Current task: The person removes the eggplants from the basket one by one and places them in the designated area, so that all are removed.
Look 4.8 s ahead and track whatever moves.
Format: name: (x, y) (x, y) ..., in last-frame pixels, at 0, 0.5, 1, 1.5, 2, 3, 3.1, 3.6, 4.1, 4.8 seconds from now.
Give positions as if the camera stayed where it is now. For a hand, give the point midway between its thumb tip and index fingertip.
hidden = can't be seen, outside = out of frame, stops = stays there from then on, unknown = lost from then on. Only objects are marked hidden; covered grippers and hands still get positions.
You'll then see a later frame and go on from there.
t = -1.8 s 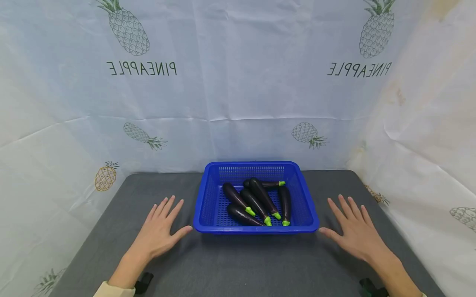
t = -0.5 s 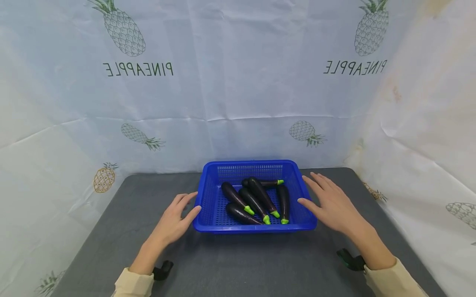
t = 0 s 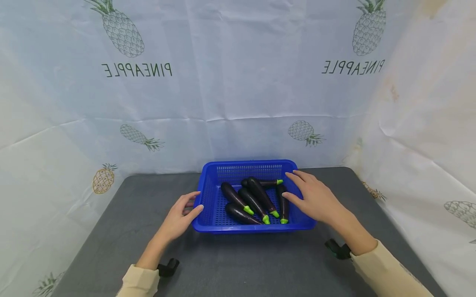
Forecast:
dark purple eggplant: (262, 196) (262, 196) (262, 196) (262, 196) (261, 195) (263, 193) (263, 193) (271, 189) (284, 182) (304, 177)
right hand: (287, 186) (272, 179) (260, 178) (255, 180) (252, 185) (248, 189) (247, 189) (253, 188) (265, 185) (290, 179)

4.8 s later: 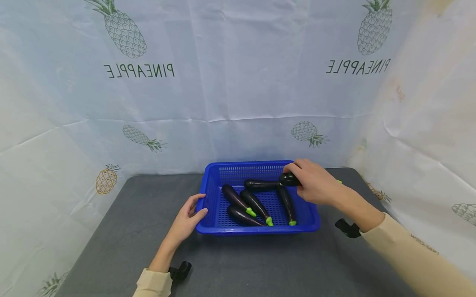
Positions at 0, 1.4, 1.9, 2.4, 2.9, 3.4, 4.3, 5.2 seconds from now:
dark purple eggplant: (308, 179) (336, 183) (333, 192) (331, 194) (332, 197) stops
right hand: (293, 180) (324, 182) (320, 193) (318, 196) (321, 198) (323, 198) (321, 191) (301, 180)

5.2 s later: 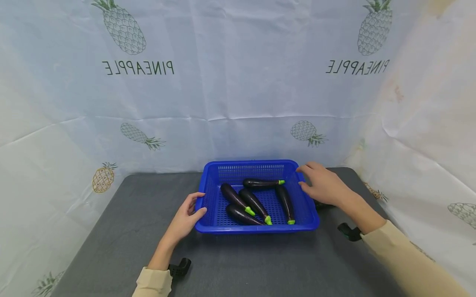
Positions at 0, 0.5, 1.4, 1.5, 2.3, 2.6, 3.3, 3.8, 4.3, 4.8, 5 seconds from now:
right hand: (300, 180) (285, 186) (276, 195) (275, 197) (272, 199) (270, 201) (268, 205) (266, 203) (268, 204) (271, 203) (274, 202)

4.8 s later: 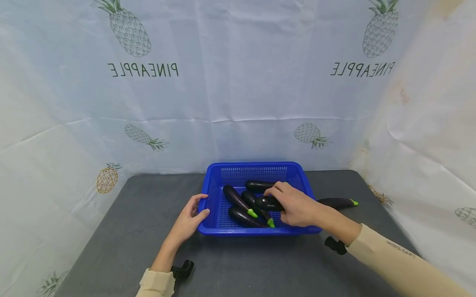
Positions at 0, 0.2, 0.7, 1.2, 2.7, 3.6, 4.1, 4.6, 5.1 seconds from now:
dark purple eggplant: (286, 205) (289, 203) (301, 197) (323, 191) (349, 211) (345, 217) (343, 216) stops
right hand: (275, 205) (278, 204) (292, 196) (314, 191) (340, 211) (337, 218) (338, 218) (337, 209) (327, 197)

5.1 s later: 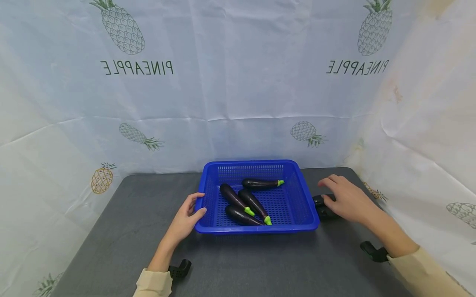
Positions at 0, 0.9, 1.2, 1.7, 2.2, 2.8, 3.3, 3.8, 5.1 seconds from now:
right hand: (323, 195) (295, 175) (287, 168) (270, 163) (256, 169) (250, 177) (249, 184) (250, 188) (251, 182)

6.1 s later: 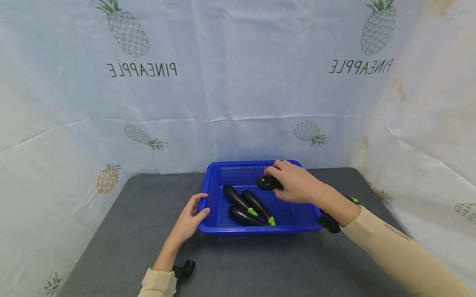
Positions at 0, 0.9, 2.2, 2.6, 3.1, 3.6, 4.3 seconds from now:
dark purple eggplant: (285, 183) (312, 176) (336, 183) (334, 187) (331, 188) (331, 188) (327, 179)
right hand: (270, 185) (301, 178) (328, 182) (326, 187) (324, 189) (325, 190) (326, 180)

